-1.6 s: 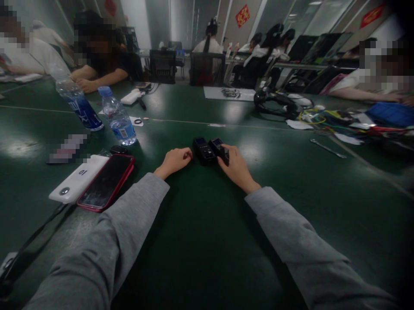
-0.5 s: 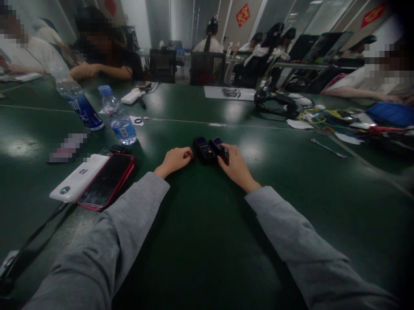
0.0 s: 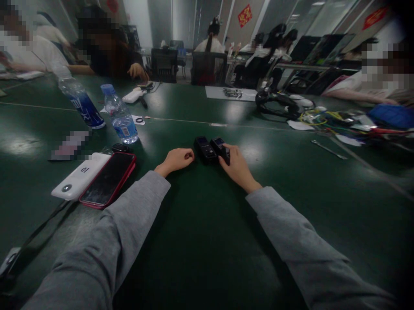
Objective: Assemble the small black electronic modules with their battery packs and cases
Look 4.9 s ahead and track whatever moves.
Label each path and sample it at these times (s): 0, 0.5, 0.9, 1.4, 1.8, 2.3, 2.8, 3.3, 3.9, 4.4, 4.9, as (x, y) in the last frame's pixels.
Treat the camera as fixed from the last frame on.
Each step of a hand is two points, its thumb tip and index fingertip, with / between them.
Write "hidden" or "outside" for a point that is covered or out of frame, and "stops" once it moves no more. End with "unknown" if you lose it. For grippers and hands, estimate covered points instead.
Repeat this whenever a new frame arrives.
black plastic case: (221, 149) (221, 149) (222, 147) (230, 146) (230, 140) (241, 147) (251, 147) stops
circuit board module with small screen: hidden hidden hidden hidden (218, 151) (218, 151) (219, 149) (234, 144) stops
right hand: (221, 158)/(223, 145) (221, 158)/(223, 145) (222, 156)/(225, 144) (229, 154)/(233, 143) (229, 150)/(233, 138) (241, 151)/(247, 141) (223, 157)/(220, 143) (211, 160)/(211, 143) (205, 163)/(206, 152) (209, 163)/(207, 150) (209, 162)/(209, 149)

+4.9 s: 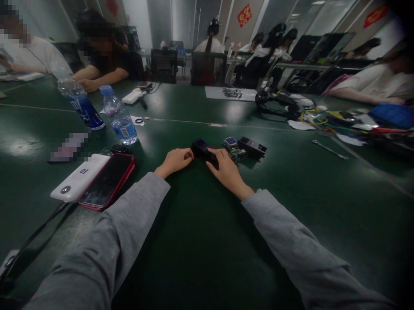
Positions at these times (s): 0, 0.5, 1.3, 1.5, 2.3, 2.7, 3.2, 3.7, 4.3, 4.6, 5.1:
black plastic case: (204, 152) (207, 146) (218, 144) (218, 144) (217, 145) (216, 147) stops
right hand: (209, 163)/(209, 150) (212, 159)/(213, 145) (221, 153)/(225, 141) (222, 153)/(226, 142) (220, 153)/(224, 142) (219, 153)/(223, 144) (218, 153)/(221, 146) stops

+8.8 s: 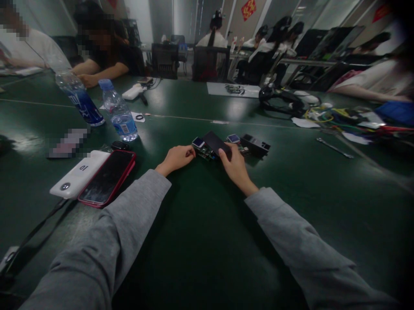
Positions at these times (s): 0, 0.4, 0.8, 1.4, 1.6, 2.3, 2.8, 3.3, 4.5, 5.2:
black plastic case: (217, 145) (217, 145) (216, 146) (219, 145) (216, 145) (216, 147) (217, 148) (217, 148) (214, 150) (214, 153)
left hand: (192, 156)/(193, 156) (192, 156)/(193, 156) (192, 156)/(193, 156) (192, 156)/(193, 156) (192, 156)/(193, 156) (191, 154)/(192, 155) (192, 155)/(192, 155) (191, 154)/(193, 155) (199, 147)/(199, 139) (198, 147)/(198, 139)
right hand: (220, 150)/(223, 145) (221, 150)/(223, 144) (221, 150)/(223, 143) (224, 152)/(225, 141) (224, 151)/(222, 143) (219, 154)/(214, 149) (239, 148)/(240, 143) (245, 145)/(245, 137) (210, 161)/(208, 151) (228, 159)/(228, 145)

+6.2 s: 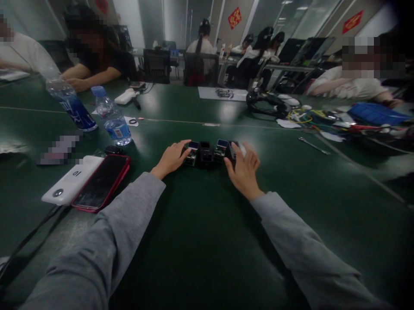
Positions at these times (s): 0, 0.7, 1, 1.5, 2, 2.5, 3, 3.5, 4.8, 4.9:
right hand: (225, 161)/(230, 145) (213, 168)/(210, 155) (214, 167)/(211, 156) stops

